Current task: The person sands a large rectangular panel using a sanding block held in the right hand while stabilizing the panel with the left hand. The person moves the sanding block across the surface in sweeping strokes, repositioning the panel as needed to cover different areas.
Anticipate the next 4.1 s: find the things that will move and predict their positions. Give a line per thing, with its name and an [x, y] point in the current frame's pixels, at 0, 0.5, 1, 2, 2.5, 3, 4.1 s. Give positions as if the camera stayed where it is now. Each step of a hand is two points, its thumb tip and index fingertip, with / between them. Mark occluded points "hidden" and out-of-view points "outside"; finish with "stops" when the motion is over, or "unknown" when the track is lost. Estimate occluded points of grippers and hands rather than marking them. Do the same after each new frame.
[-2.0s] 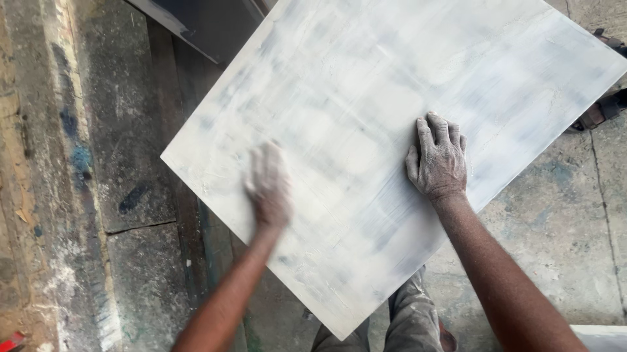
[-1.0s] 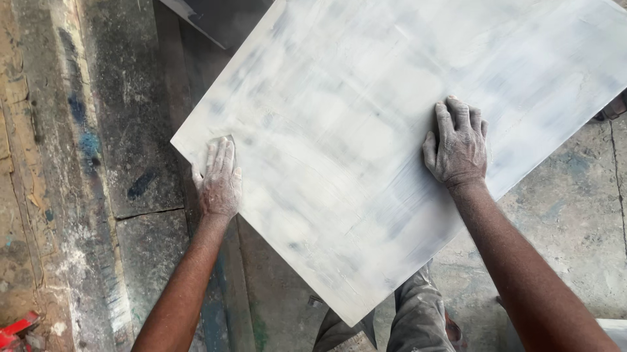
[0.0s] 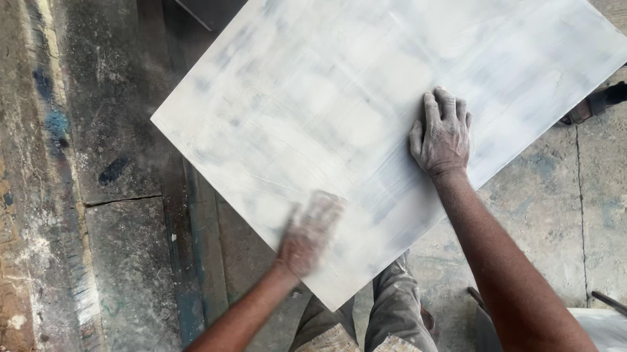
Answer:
small gray sandpaper pad: [323, 209] [268, 94] [348, 124] [294, 55] [393, 127] [315, 57] [400, 89]
left hand: [306, 217]/[316, 191] [314, 127]/[309, 96] [344, 130]/[338, 96] [336, 97]/[327, 62] [368, 120]/[385, 93] [339, 96]/[348, 63] [386, 100]/[398, 63]
right hand: [420, 121]/[431, 89] [482, 100]/[509, 68] [524, 76]/[574, 59] stops

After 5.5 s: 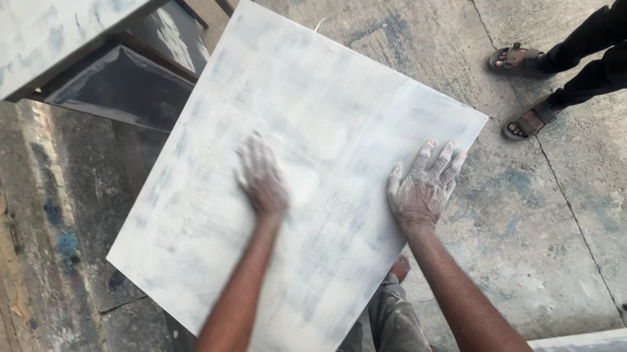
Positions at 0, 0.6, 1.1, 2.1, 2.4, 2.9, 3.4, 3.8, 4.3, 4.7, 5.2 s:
small gray sandpaper pad: [256, 153] [330, 223] [429, 176] [313, 107] [296, 123] [334, 169] [280, 135] [262, 107] [322, 130] [374, 145] [338, 113]
left hand: [290, 179]/[277, 149] [305, 226]/[310, 222] [403, 164]/[397, 165] [356, 182]/[350, 190] [335, 224]/[326, 247] stops
right hand: [402, 169]/[438, 144] [366, 203]/[350, 193] [435, 160]/[408, 156] [336, 92]/[299, 91] [321, 114]/[301, 141] [315, 150]/[285, 158] [297, 133]/[273, 147] [304, 130]/[279, 138] [337, 132]/[303, 136] [320, 114]/[293, 120] [346, 104]/[317, 118]

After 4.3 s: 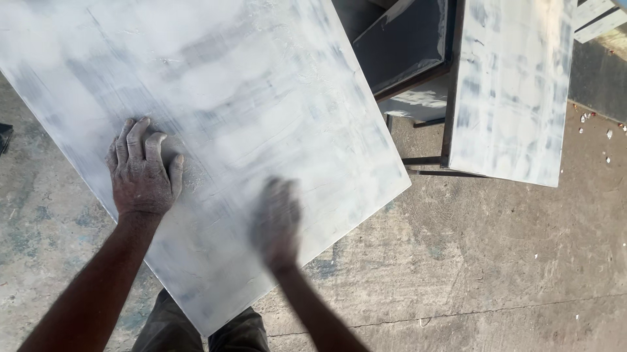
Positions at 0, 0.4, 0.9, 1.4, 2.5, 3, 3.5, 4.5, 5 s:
small gray sandpaper pad: [280, 193] [238, 231] [286, 213] [383, 175] [363, 196] [397, 184] [309, 245] [331, 236] [357, 207]
right hand: [270, 204]/[284, 174] [294, 197]/[304, 174] [289, 223]/[293, 194] [349, 193]/[358, 176] [344, 218]/[339, 199] [369, 207]/[377, 187] [329, 262]/[315, 233] [326, 236]/[346, 214] [348, 207]/[365, 186]

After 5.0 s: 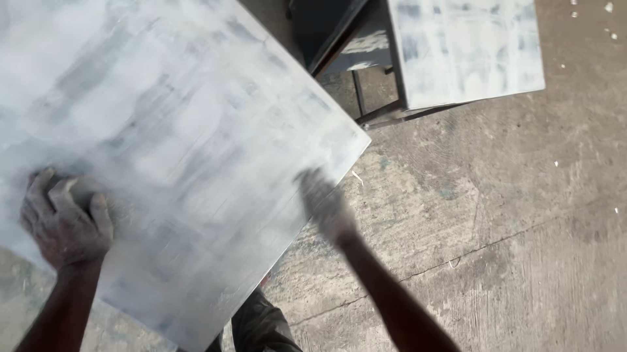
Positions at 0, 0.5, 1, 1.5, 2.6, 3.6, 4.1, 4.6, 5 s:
small gray sandpaper pad: [312, 184] [335, 139] [273, 237] [147, 199] [182, 229] [239, 110] [116, 197] [213, 150] [191, 145]
left hand: [97, 192]/[69, 188] [97, 195]/[71, 182] [92, 194]/[63, 177] [1, 151]/outside [6, 149]/outside outside outside outside outside
right hand: [304, 187]/[315, 160] [293, 175]/[304, 160] [253, 249]/[265, 222] [137, 223]/[165, 193] [178, 247]/[205, 221] [225, 123]/[238, 95] [174, 153]/[156, 125] [193, 174]/[198, 141] [183, 171]/[200, 142]

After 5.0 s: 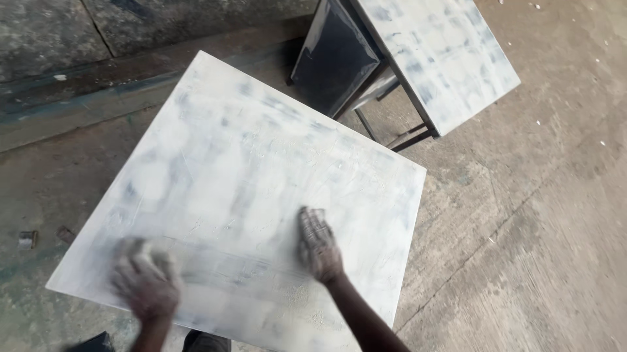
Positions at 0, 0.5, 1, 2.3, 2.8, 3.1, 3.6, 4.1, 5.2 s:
small gray sandpaper pad: [312, 220] [236, 145] [270, 163] [265, 200] [348, 181] [312, 223] [335, 177] [275, 246] [178, 214]
left hand: [171, 248]/[143, 236] [124, 219]/[95, 216] [125, 223]/[95, 218] [117, 223]/[93, 219] [113, 225]/[89, 222] [108, 227]/[85, 222] [116, 220]/[90, 217] [123, 216]/[97, 217] [123, 215]/[96, 211]
right hand: [314, 241]/[319, 216] [238, 181]/[243, 150] [255, 183]/[264, 155] [268, 221]/[262, 197] [318, 203]/[317, 191] [309, 236]/[299, 215] [318, 207]/[318, 181] [291, 224]/[281, 201] [205, 218]/[191, 187]

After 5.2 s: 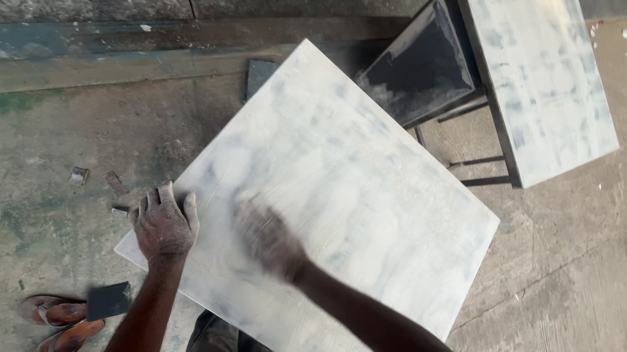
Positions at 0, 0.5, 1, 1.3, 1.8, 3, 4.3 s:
small gray sandpaper pad: [252, 211] [260, 172] [449, 288] [377, 330] [341, 304] [234, 224] [216, 287]
left hand: [194, 195]/[169, 184] [179, 194]/[162, 188] [165, 203]/[149, 192] [239, 228]/[228, 207] [334, 320]/[351, 290] [237, 229]/[238, 197] [221, 307]/[223, 278]
right hand: [276, 221]/[272, 186] [264, 200]/[258, 177] [408, 286]/[430, 272] outside/[377, 341] [353, 345]/[354, 337] outside outside

